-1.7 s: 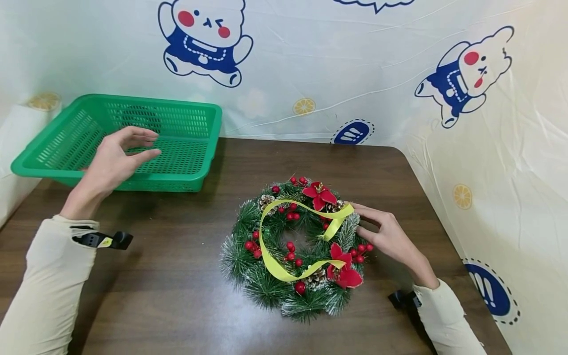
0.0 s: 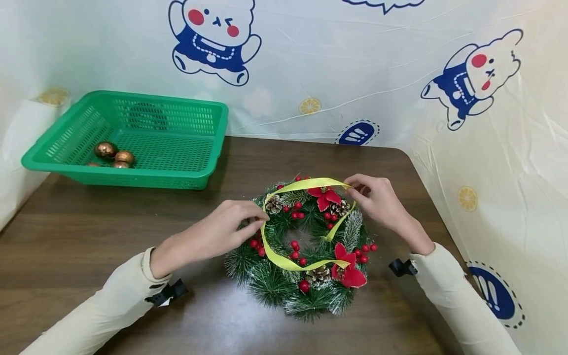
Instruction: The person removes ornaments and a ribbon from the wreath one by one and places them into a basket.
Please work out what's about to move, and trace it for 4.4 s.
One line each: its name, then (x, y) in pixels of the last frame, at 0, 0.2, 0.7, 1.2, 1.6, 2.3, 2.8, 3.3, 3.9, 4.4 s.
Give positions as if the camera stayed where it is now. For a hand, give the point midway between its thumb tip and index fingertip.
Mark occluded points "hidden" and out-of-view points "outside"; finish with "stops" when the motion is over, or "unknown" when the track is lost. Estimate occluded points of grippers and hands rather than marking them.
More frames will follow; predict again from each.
yellow ribbon: (291, 186) (292, 177) (291, 173) (277, 161) (252, 149) (207, 127) (194, 118) (165, 82) (128, 77) (131, 96)
left hand: (258, 223) (253, 206) (240, 189) (221, 174) (195, 157) (154, 124) (144, 104) (102, 65) (64, 59) (78, 94)
right hand: (338, 189) (342, 186) (350, 170) (340, 161) (324, 158) (289, 147) (275, 140) (257, 131) (222, 125) (191, 115)

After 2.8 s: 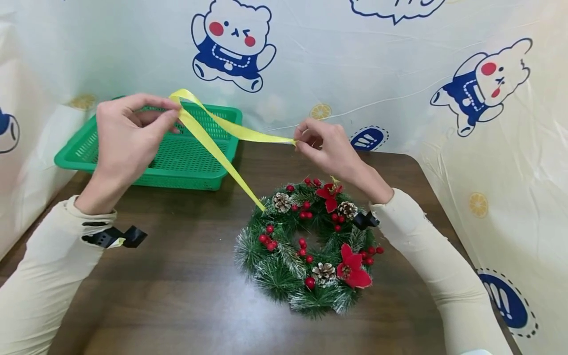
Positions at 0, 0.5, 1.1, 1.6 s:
yellow ribbon: (217, 120) (192, 88) (158, 84) (157, 101)
left hand: (171, 108) (136, 73) (100, 68) (109, 99)
right hand: (288, 142) (271, 133) (238, 128) (209, 119)

